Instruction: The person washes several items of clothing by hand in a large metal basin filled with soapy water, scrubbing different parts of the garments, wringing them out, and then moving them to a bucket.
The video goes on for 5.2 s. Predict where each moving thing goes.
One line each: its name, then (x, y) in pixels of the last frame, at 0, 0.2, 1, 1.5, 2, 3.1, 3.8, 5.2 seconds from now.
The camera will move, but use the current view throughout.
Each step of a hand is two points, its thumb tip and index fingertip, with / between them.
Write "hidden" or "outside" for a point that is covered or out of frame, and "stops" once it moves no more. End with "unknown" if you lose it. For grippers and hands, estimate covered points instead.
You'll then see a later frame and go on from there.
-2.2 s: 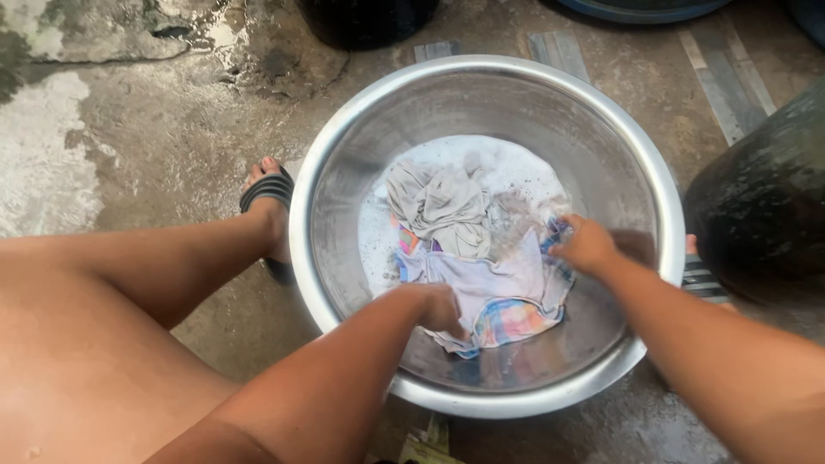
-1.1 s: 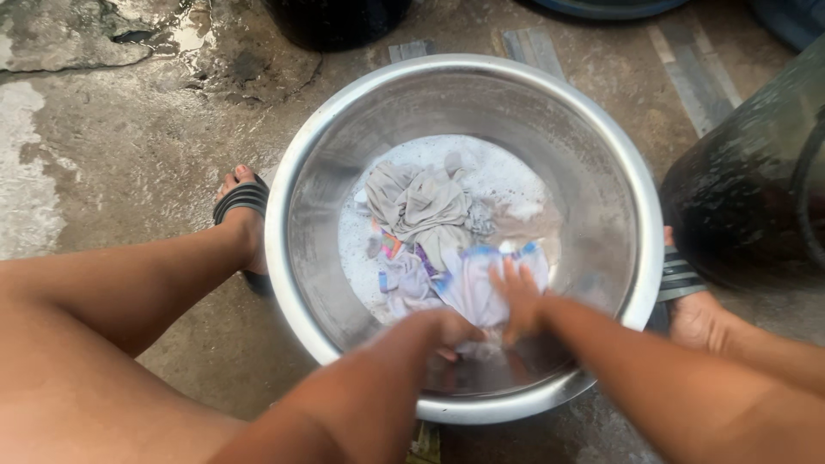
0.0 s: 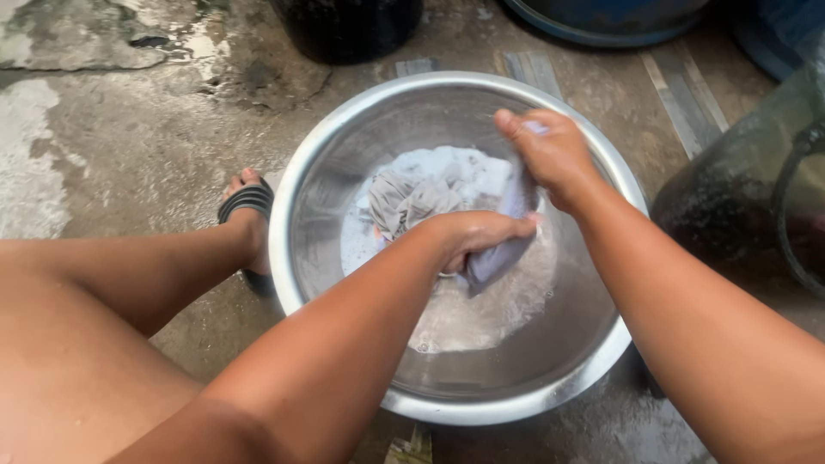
pastel plaid garment: (508, 226) (505, 190) (486, 234) (489, 259) (467, 179) (478, 307) (480, 191) (464, 209)
left hand: (533, 207)/(522, 238) (517, 133)/(524, 163) (445, 225)/(453, 229) (477, 282)/(463, 226) (441, 144)/(458, 155) (455, 311)/(451, 281) (422, 156)/(455, 165) (428, 183)/(451, 187)
right hand: (515, 118)/(536, 144) (530, 199)/(501, 156) (545, 185)/(558, 192) (509, 269)/(499, 257) (546, 160)/(518, 128) (513, 347)/(501, 313) (531, 179)/(518, 152) (499, 196)/(507, 179)

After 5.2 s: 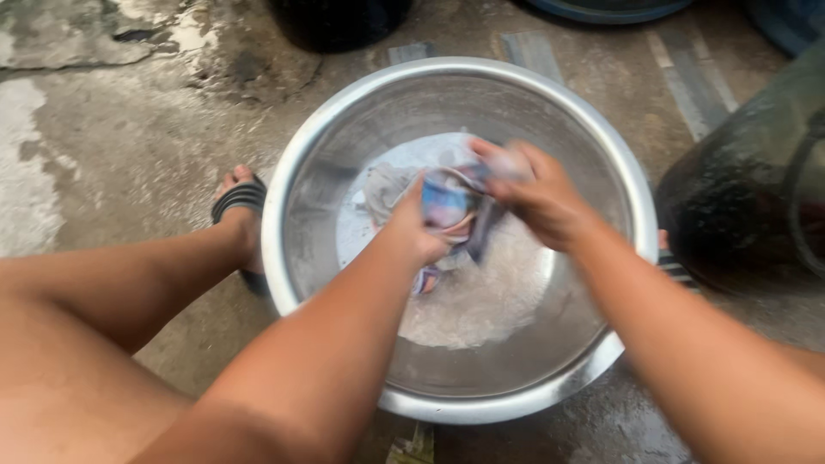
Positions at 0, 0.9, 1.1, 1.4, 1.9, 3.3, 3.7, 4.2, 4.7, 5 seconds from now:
pastel plaid garment: (462, 204) (455, 271) (453, 264) (469, 197) (503, 178) (486, 239) (478, 202) (479, 223) (449, 195) (462, 158)
left hand: (425, 176)/(450, 179) (461, 338)/(450, 307) (477, 301)/(459, 279) (434, 116)/(448, 118) (504, 121)/(531, 146) (453, 278)/(452, 259) (447, 158)/(452, 166) (513, 171)/(507, 207) (434, 101)/(445, 127) (514, 140)/(515, 159)
right hand: (494, 191)/(503, 171) (502, 326)/(491, 313) (462, 269)/(462, 268) (507, 236)/(499, 223) (521, 123)/(529, 130) (540, 173)/(518, 142) (529, 202)/(504, 147) (526, 94)/(534, 111) (486, 238)/(486, 206) (439, 131)/(461, 145)

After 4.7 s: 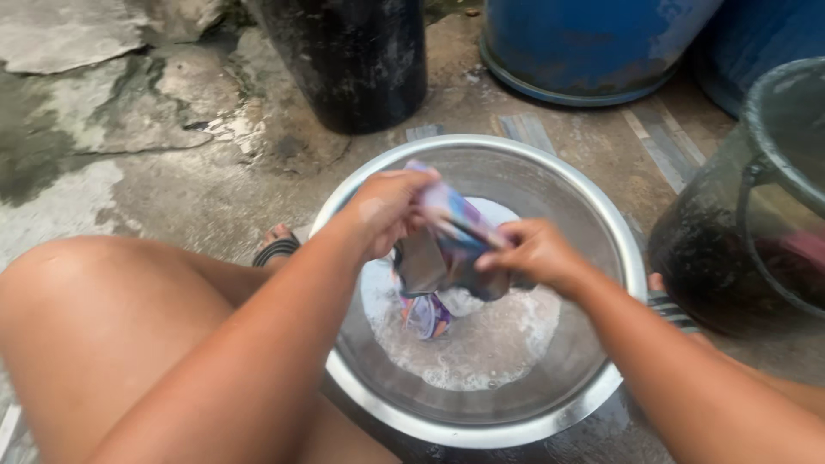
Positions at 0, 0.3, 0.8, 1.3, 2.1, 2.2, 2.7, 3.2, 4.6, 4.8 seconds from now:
pastel plaid garment: (449, 238) (456, 206) (504, 232) (479, 210) (506, 308) (493, 311) (535, 245) (508, 240) outside outside
left hand: (435, 166)/(444, 186) (497, 195)/(499, 210) (486, 214)/(496, 229) (410, 169)/(430, 179) (466, 314)/(443, 315) (465, 319)/(438, 317) (500, 262)/(490, 253) (476, 201)/(463, 226) (283, 125)/(312, 125) (297, 124)/(316, 123)
right hand: (479, 273)/(480, 251) (438, 182)/(454, 193) (538, 149)/(520, 175) (511, 201)/(502, 185) (544, 326)/(536, 295) (529, 354)/(520, 309) (563, 210)/(550, 222) (522, 207)/(508, 215) outside outside

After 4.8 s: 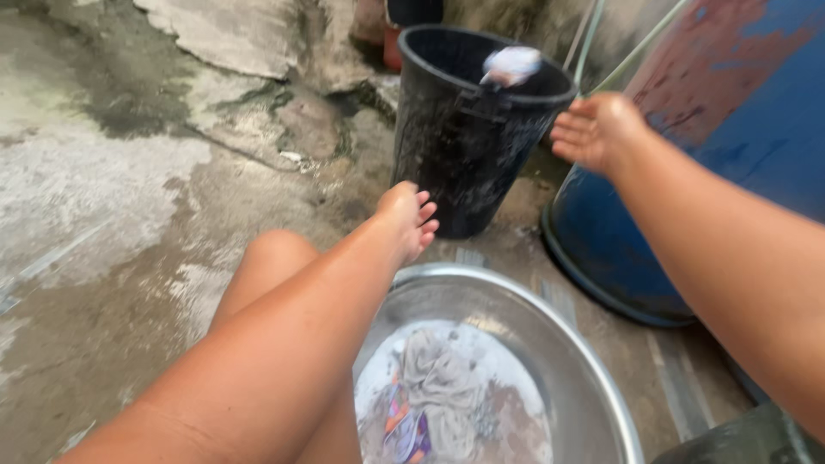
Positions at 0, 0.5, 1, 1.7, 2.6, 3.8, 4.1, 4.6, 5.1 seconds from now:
light gray shirt with black lettering: (441, 391) (457, 365) (489, 432) (573, 358) (553, 345) (492, 435) (487, 434) (569, 364) (455, 404)
left hand: (413, 187)/(429, 194) (493, 196)/(494, 203) (490, 286)/(476, 295) (488, 310)/(500, 299) (534, 306)/(549, 326) (464, 452)/(463, 437) (468, 448)/(478, 405) (545, 302)/(529, 300) outside
right hand: (582, 104)/(568, 107) (472, 369)/(470, 346) outside (676, 296)/(696, 303) (529, 314)/(538, 306) outside/(499, 444) (478, 435)/(470, 397) (596, 369)/(597, 358) outside

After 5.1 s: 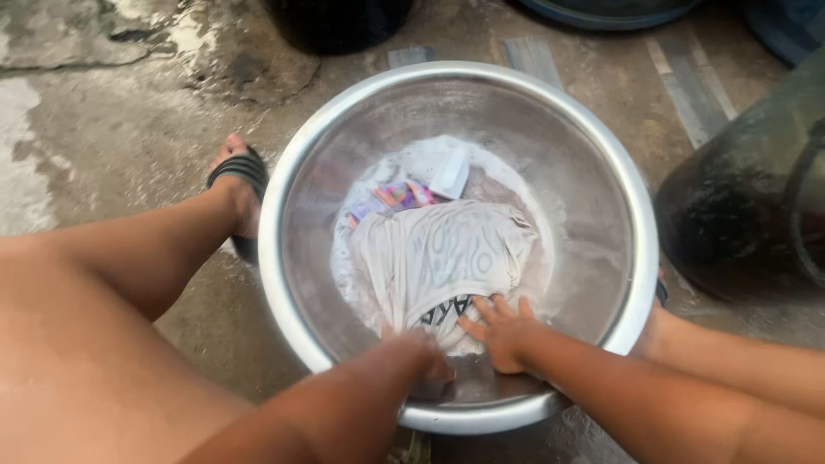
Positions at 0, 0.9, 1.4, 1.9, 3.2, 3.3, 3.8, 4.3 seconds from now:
light gray shirt with black lettering: (441, 264) (478, 192) (468, 93) (523, 177) (464, 218) (471, 203) (553, 139) (469, 233)
left hand: (466, 381)/(447, 362) (458, 89)/(500, 133) outside (518, 74)/(539, 108) (458, 134)/(465, 150) (447, 124)/(455, 139) (451, 165)/(430, 136) (502, 294)/(486, 295)
right hand: (503, 359)/(464, 319) (469, 106)/(490, 120) (502, 156)/(507, 134) (551, 100)/(551, 102) (517, 189)/(515, 165) (558, 175)/(558, 148) outside (533, 264)/(493, 223)

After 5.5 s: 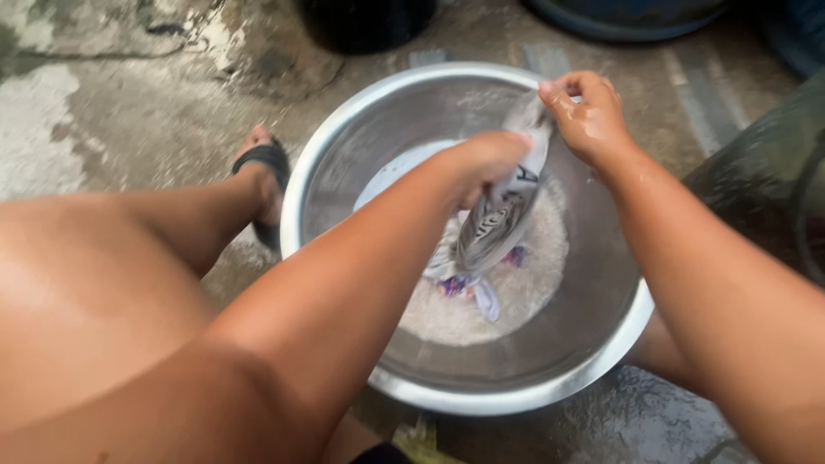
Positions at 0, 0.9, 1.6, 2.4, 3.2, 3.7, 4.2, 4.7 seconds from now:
light gray shirt with black lettering: (496, 213) (556, 162) (479, 235) (484, 195) (505, 164) (478, 163) (519, 193) (457, 220)
left hand: (536, 166)/(535, 171) (580, 182)/(576, 185) (433, 265)/(436, 251) (497, 99)/(525, 114) (430, 107)/(457, 122) (385, 107)/(450, 122) (523, 109)/(561, 141) (462, 289)/(459, 293)
right hand: (549, 93)/(565, 92) (576, 97)/(530, 106) (572, 254)/(581, 210) (469, 130)/(478, 118) (512, 128)/(508, 114) (556, 104)/(545, 105) (495, 151)/(439, 165) (533, 258)/(516, 212)

